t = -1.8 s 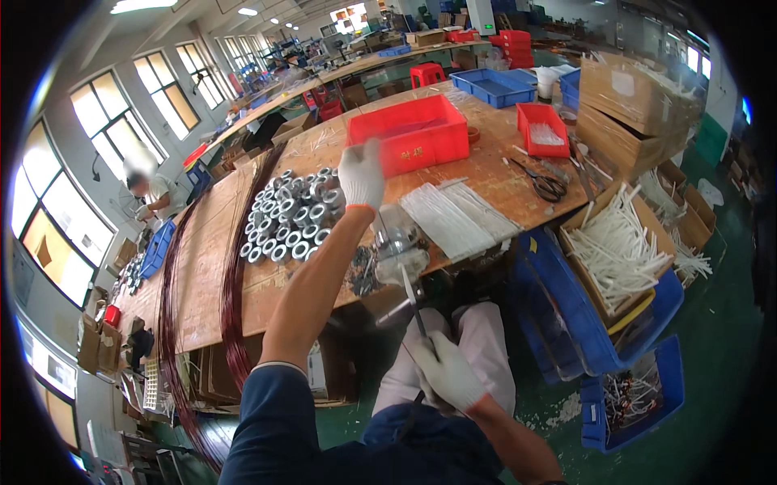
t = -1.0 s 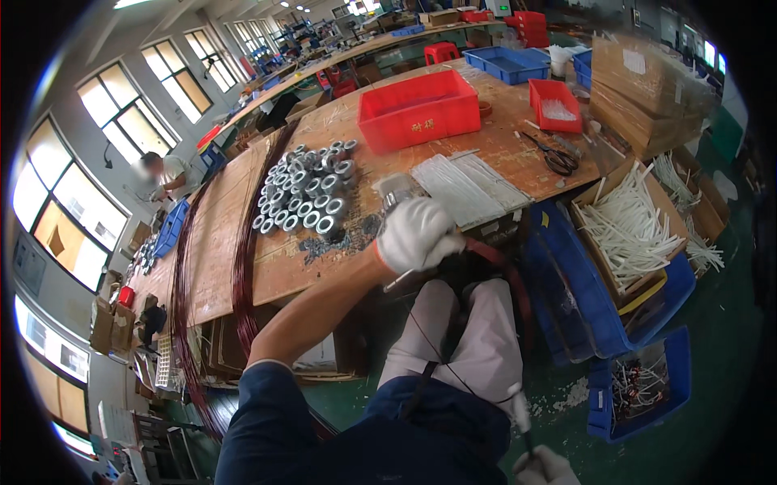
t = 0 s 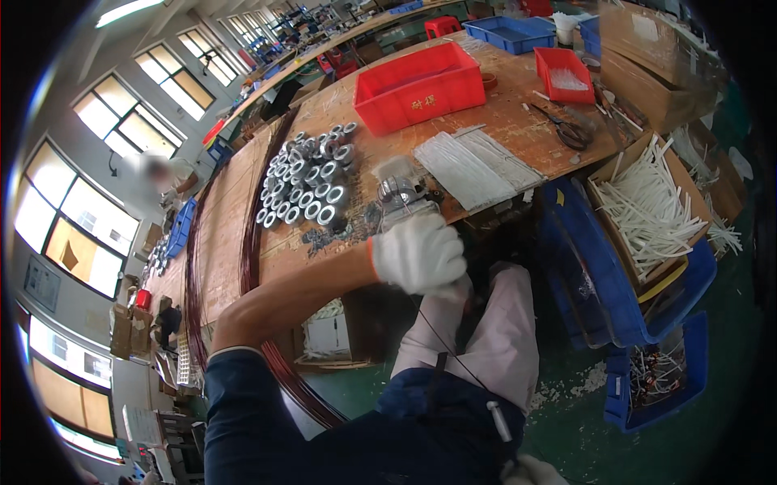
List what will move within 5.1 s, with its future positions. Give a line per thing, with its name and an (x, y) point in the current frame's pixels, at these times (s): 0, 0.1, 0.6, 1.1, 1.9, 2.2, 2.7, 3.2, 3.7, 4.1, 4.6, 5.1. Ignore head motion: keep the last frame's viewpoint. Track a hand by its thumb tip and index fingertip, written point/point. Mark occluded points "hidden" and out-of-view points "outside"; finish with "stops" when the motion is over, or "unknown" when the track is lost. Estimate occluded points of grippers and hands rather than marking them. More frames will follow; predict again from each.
hook tool with white tip and black shaft: (510, 450) (532, 421) (413, 237) (523, 407) (461, 381) (468, 342) (424, 276) (454, 326) (424, 275) (453, 336) (502, 380) (488, 344)
strand of copper wire: (449, 349) (448, 345) (428, 106) (437, 329) (424, 306) (429, 308) (400, 179) (429, 303) (414, 165) (431, 308) (442, 333) (438, 325)
left hand: (456, 279)/(453, 254) (472, 211)/(466, 200) (402, 130)/(397, 123) (477, 231)/(469, 219) (428, 232)/(429, 215) (472, 124)/(466, 126) (398, 132)/(394, 133) (479, 134)/(469, 131) (407, 141)/(404, 140) (426, 257)/(439, 246) (489, 267)/(482, 258) (576, 161)/(560, 170)
right hand: (500, 468)/(498, 463) (514, 449)/(512, 446) (400, 259)/(400, 268) (512, 432)/(508, 435) (470, 403)/(460, 412) (462, 368)/(458, 376) (424, 318)/(419, 329) (445, 358)/(441, 374) (429, 307)/(427, 331) (462, 368)/(446, 378) (506, 405)/(493, 413) (481, 368)/(477, 379)

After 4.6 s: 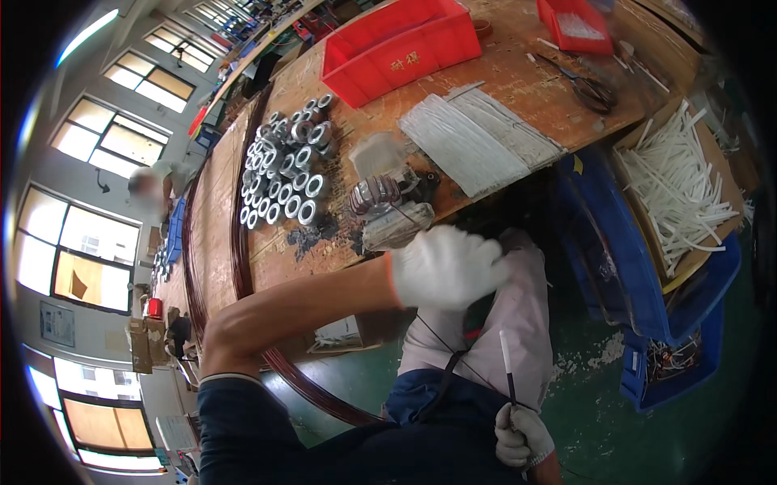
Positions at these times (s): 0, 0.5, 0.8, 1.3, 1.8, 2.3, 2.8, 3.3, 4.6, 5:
hook tool with white tip and black shaft: (511, 387) (495, 348) (482, 256) (437, 243) (474, 232) (406, 369) (500, 356) (501, 266) (508, 258) (460, 290)
metal ring core with copper windings: (374, 195) (374, 195) (374, 195) (374, 195) (370, 191) (344, 238) (446, 313) (371, 178) (378, 194) (375, 192)
strand of copper wire: (443, 339) (437, 336) (451, 296) (478, 194) (468, 188) (349, 350) (502, 292) (342, 57) (356, 119) (359, 93)
metal vise crank handle: (406, 273) (406, 273) (406, 273) (411, 266) (440, 257) (443, 256) (446, 255) (449, 254) (452, 258) (391, 279)
left hand: (492, 275)/(483, 265) (601, 132)/(579, 141) (582, 153)/(559, 103) (413, 172)/(394, 120) (388, 210)/(368, 185) (369, 258)/(368, 233) (469, 356)/(463, 304) (379, 153)/(381, 152) (399, 197)/(384, 184) (398, 193)/(387, 187)
right hand: (515, 414)/(501, 424) (488, 377)/(484, 387) (454, 289)/(450, 284) (398, 266)/(400, 273) (450, 258)/(460, 250) (385, 407)/(383, 377) (542, 340)/(538, 315) (454, 273)/(446, 270) (469, 255)/(466, 251) (360, 329)/(352, 309)

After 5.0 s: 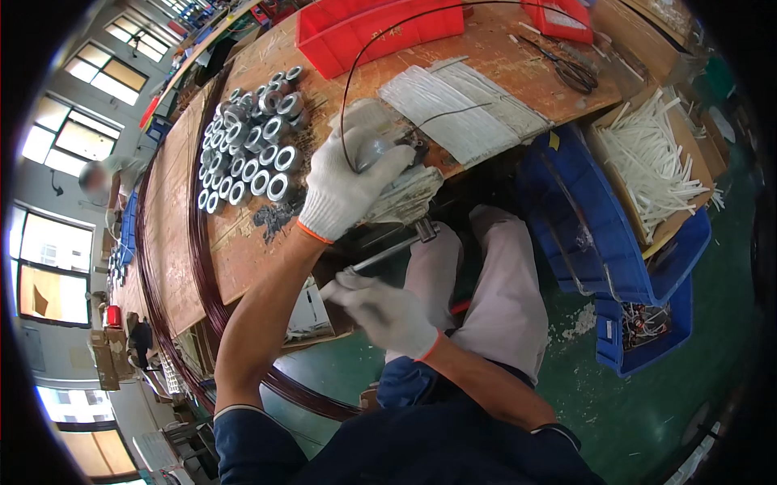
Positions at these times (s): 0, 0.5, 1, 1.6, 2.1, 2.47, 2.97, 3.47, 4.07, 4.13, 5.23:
hook tool with white tip and black shaft: (460, 260) (403, 301) (392, 280) (515, 209) (152, 75) (237, 150) (471, 236) (435, 190) (563, 449) (570, 454) (461, 300)
strand of copper wire: (364, 48) (370, 57) (385, 52) (400, 63) (307, 188) (278, 217) (363, 163) (380, 130) (507, 256) (505, 254) (283, 154)
metal vise crank handle: (386, 253) (425, 258) (400, 233) (412, 243) (409, 262) stops
left hand: (403, 155)/(386, 151) (404, 160)/(380, 163) (381, 136)/(385, 161) (386, 143)/(379, 129) (258, 188)/(313, 203) (273, 218)/(309, 254) (288, 100)/(305, 116) (305, 61)/(326, 72) (387, 193)/(333, 173) (418, 207)/(356, 185) (218, 103)/(240, 104)
right hand: (355, 312)/(345, 289) (412, 294)/(417, 286) (406, 244)/(405, 228) (497, 191)/(472, 208) (66, 153)/(107, 89) (241, 209)/(264, 200) (461, 268)/(473, 258) (439, 227)/(452, 215) (547, 467)/(558, 460) (555, 477)/(568, 467) (459, 339)/(467, 330)

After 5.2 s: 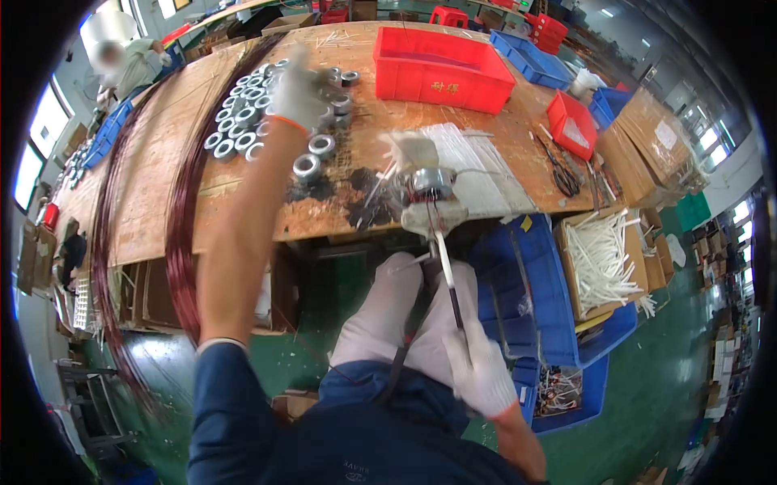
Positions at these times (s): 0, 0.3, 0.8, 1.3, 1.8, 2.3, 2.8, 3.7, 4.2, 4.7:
hook tool with white tip and black shaft: (456, 309) (428, 484) (449, 269) (463, 359) (456, 360) (444, 271) (471, 393) (498, 465) (434, 223) (493, 422)
strand of copper wire: (364, 139) (390, 351) (331, 55) (443, 244) (342, 45) (391, 144) (402, 94) (507, 252) (393, 37) (478, 312)
left hand: (319, 62)/(329, 75) (422, 214)/(402, 156) (367, 79)/(403, 99) (337, 81)/(340, 81) (379, 57)/(415, 82) (375, 96)/(371, 96) (444, 79)/(453, 101) (486, 191)/(486, 155) (421, 95)/(401, 95) (475, 280)/(483, 247)
right hand: (448, 340)/(454, 335) outside (443, 295)/(439, 310) (453, 400)/(455, 398) (454, 395)/(447, 395) (442, 312)/(440, 317) (465, 421)/(461, 422) (499, 478)/(496, 477) (432, 238)/(420, 259) (483, 438)/(476, 447)

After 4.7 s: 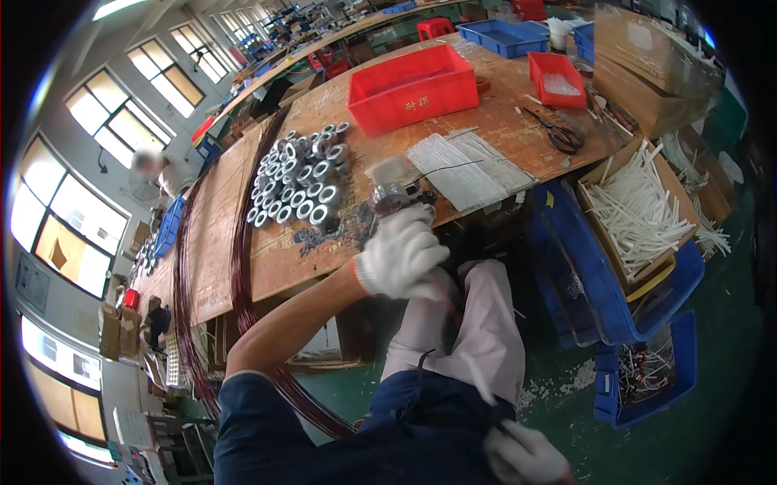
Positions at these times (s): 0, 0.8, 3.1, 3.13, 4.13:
hook tool with white tip and black shaft: (500, 418) (407, 249) (472, 403) (476, 402) (443, 346)
strand of copper wire: (449, 303) (425, 109) (435, 332) (436, 331) (411, 269)
left hand: (441, 273)/(440, 242) (382, 144)/(385, 146) (417, 276)/(417, 266) (435, 277)/(433, 267) (433, 210)/(443, 199)
right hand: (486, 436)/(483, 446) (411, 273)/(408, 293) (469, 411)/(467, 427) (478, 415)/(476, 430) (450, 365)/(439, 383)

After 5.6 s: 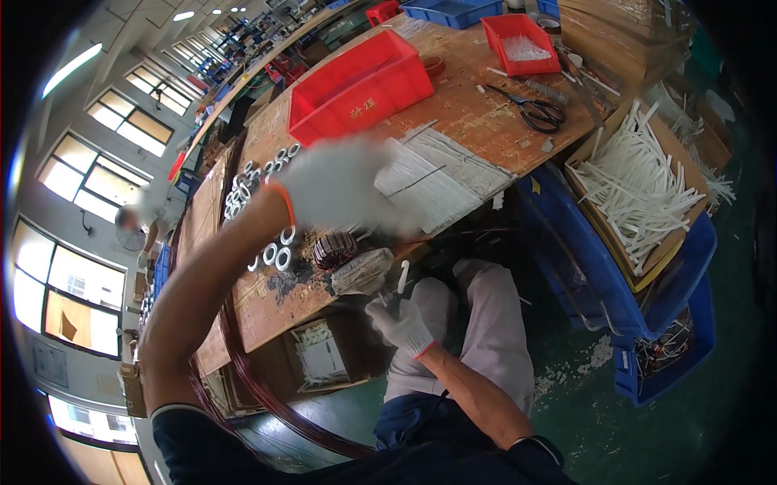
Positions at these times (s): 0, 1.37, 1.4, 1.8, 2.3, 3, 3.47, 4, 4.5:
hook tool with white tip and black shaft: (397, 303) (439, 347) (447, 336) (483, 285) (491, 283) (466, 299) (315, 466) (418, 308) (433, 314)
metal ring core with copper windings: (334, 250) (265, 171) (267, 159) (306, 126) hidden hidden hidden hidden hidden
strand of copper wire: (419, 179) (265, 100) (267, 95) (289, 90) (289, 96) hidden hidden hidden hidden
bare metal ring core: (284, 258) (284, 258) (284, 258) (283, 259) (282, 259) (357, 239) (356, 238) (370, 232) (400, 215)
metal vise crank handle: (386, 303) (393, 299) (393, 299) (393, 299) (393, 299) (393, 299) (397, 285) (404, 290) (416, 296)
left hand: (411, 210)/(388, 161) (284, 136)/(277, 153) (284, 126)/(277, 143) (322, 112)/(310, 110) (293, 268)/(284, 268) (330, 218)/(344, 229) (317, 215)/(343, 219) (320, 217)/(340, 228) (253, 364)/(250, 364)
right hand: (370, 308)/(372, 310) (426, 358)/(427, 353) (432, 350)/(435, 346) (466, 306)/(468, 317) (471, 302)/(476, 309) (443, 319)/(439, 309) (327, 446)/(314, 446) (430, 306)/(419, 305) (413, 338)/(405, 341)

